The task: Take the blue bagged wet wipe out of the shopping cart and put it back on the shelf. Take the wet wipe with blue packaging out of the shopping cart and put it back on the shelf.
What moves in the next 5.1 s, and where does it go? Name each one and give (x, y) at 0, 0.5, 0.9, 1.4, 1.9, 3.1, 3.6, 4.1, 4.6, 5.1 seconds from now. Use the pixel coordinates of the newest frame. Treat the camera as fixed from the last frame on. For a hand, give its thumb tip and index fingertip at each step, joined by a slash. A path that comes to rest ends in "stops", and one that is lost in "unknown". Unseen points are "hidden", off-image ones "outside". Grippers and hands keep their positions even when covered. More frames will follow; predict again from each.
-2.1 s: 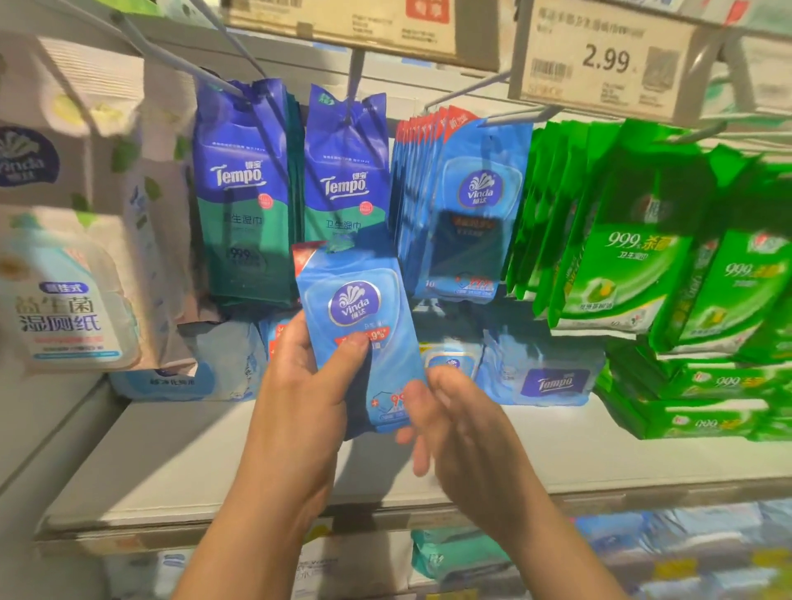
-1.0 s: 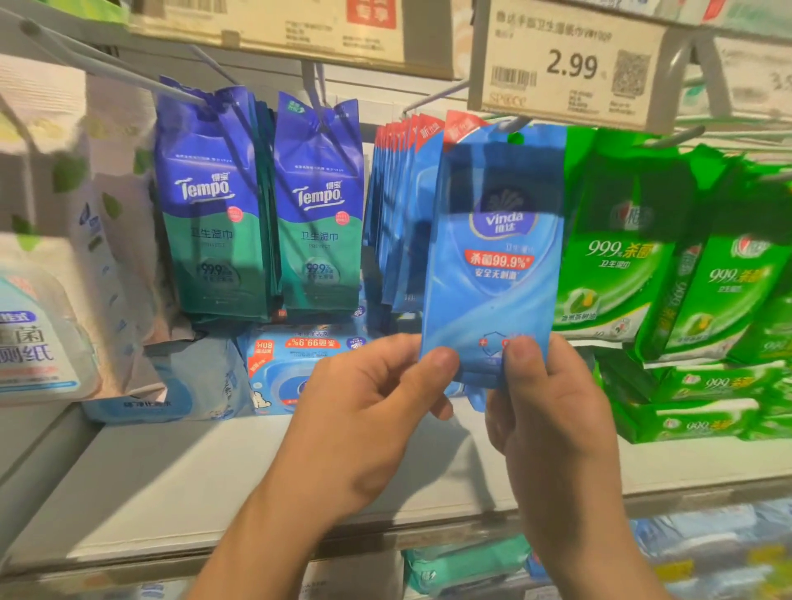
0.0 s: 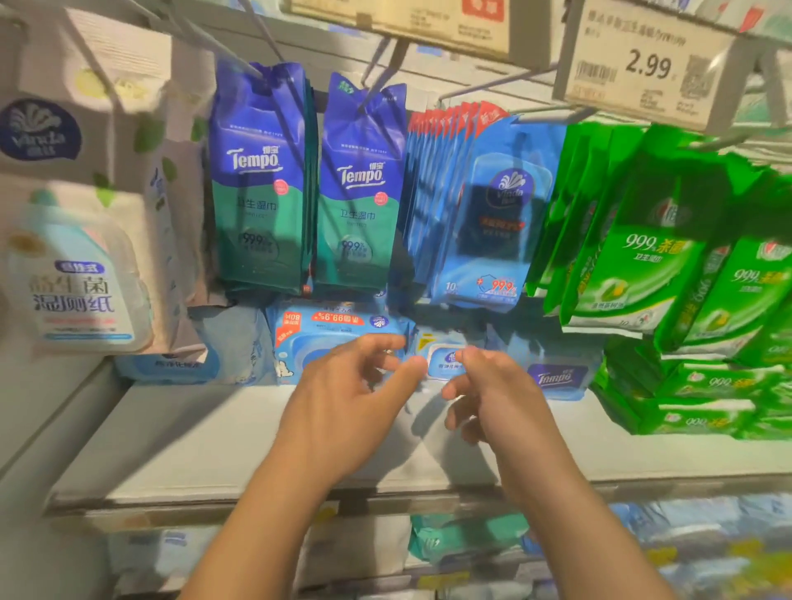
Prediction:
left hand: (425, 354)/(411, 342) (415, 486)/(360, 421) outside/(336, 597) unknown
right hand: (464, 347)/(454, 357) (438, 485)/(471, 436) outside/(504, 530) outside unknown

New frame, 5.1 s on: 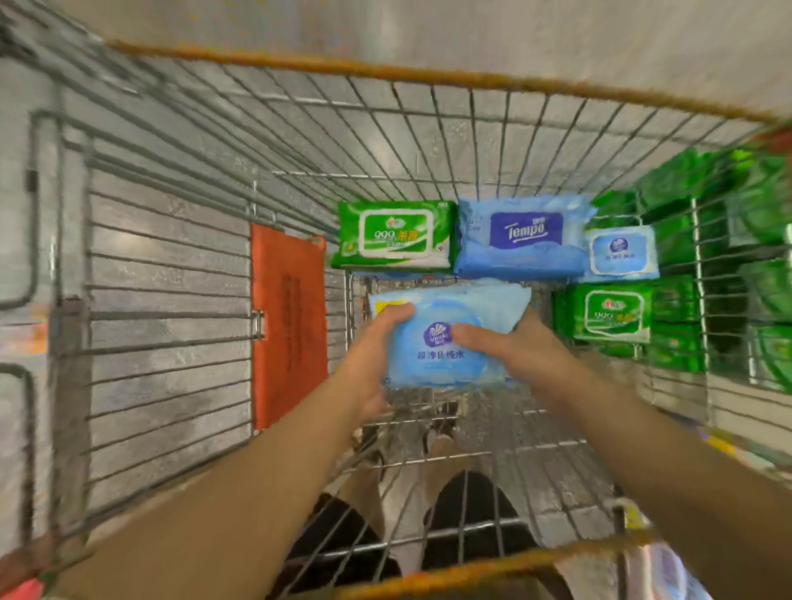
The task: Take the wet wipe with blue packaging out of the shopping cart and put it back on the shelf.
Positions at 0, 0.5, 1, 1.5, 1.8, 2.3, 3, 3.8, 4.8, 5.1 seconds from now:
pair of light blue Vinda wipes packs: (445, 334) outside hidden hidden hidden hidden hidden hidden hidden hidden
right hand: (447, 335)/(467, 297) outside unknown

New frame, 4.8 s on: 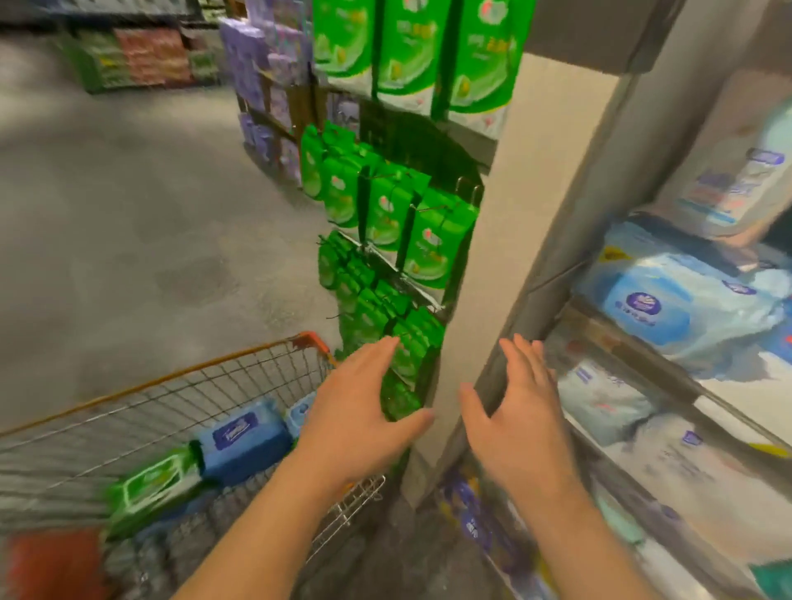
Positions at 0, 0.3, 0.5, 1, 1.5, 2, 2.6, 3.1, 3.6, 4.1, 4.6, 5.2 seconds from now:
pair of blue Tempo wipes packs: (241, 439) (241, 439) (241, 439) (241, 439) (241, 439) (241, 438) (245, 492) (242, 497) (223, 494) (122, 415) (239, 432) outside
left hand: (432, 406)/(394, 326) (223, 415)/(189, 360) (126, 436)/(92, 389) (146, 462)/(131, 458) (203, 456)/(215, 470) (207, 462)/(221, 457) (222, 531)/(241, 515) (181, 522)/(236, 511) (170, 518)/(214, 507) (6, 418)/(98, 400) (151, 468)/(213, 381) unknown
right hand: (459, 386)/(501, 343) (270, 399)/(306, 354) (169, 407)/(211, 370) (210, 413)/(234, 396) (239, 416)/(269, 408) (224, 428)/(267, 415) (246, 488)/(256, 460) (227, 483)/(248, 473) (208, 480)/(227, 471) (127, 422)/(150, 387) (226, 440)/(294, 404) unknown

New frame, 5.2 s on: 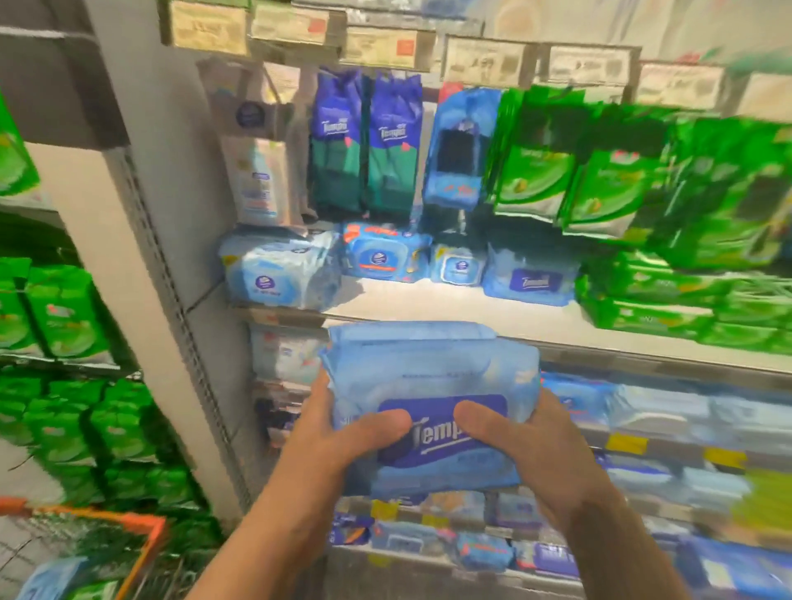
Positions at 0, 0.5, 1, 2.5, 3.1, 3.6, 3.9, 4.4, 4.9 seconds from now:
pair of blue Tempo wipes packs: (431, 411) (545, 352) (549, 308) (546, 292) (503, 257) (539, 272) (544, 280) (541, 290) (541, 289)
left hand: (411, 428)/(391, 354) (537, 364)/(506, 321) (529, 313)/(520, 285) (537, 282)/(533, 286) (461, 227)/(481, 231) (489, 234)/(514, 236) (497, 232)/(516, 239) (500, 247)/(538, 261) (502, 247)/(533, 259)
right hand: (459, 434)/(453, 389) (578, 361)/(557, 335) (569, 317)/(564, 307) (570, 286)/(567, 294) (527, 251)/(535, 262) (550, 255)/(565, 269) (567, 262)/(585, 257) (559, 288)/(575, 275) (587, 268)/(592, 273)

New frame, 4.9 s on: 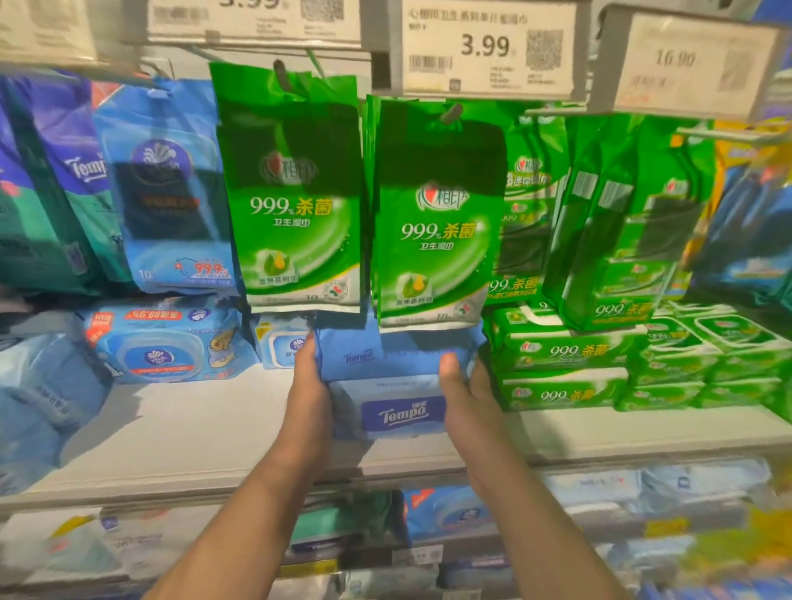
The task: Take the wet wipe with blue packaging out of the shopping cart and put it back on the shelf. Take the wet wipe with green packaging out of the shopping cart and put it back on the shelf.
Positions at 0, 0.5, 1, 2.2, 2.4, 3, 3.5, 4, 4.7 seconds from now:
pair of blue Tempo wipes packs: (396, 384) (385, 366) stops
left hand: (323, 331)/(372, 346) (330, 407)/(303, 373) (280, 579)/(209, 485) unknown
right hand: (451, 350)/(469, 342) (440, 422)/(455, 397) (367, 528)/(387, 470) unknown

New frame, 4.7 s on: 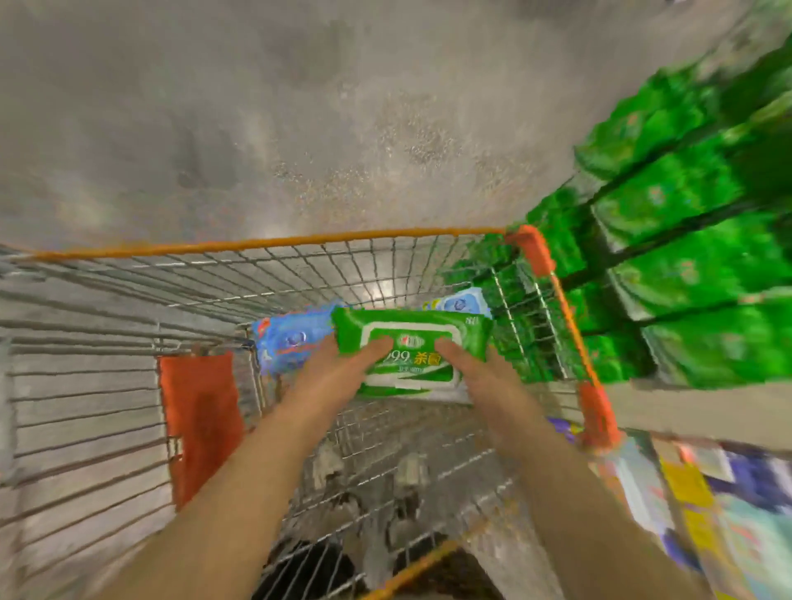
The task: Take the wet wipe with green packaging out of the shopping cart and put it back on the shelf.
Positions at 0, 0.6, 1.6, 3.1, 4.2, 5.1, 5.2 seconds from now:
large green wipes pack: (411, 354) outside hidden hidden hidden hidden hidden
left hand: (395, 345)/(383, 347) outside unknown
right hand: (446, 351)/(453, 345) outside unknown

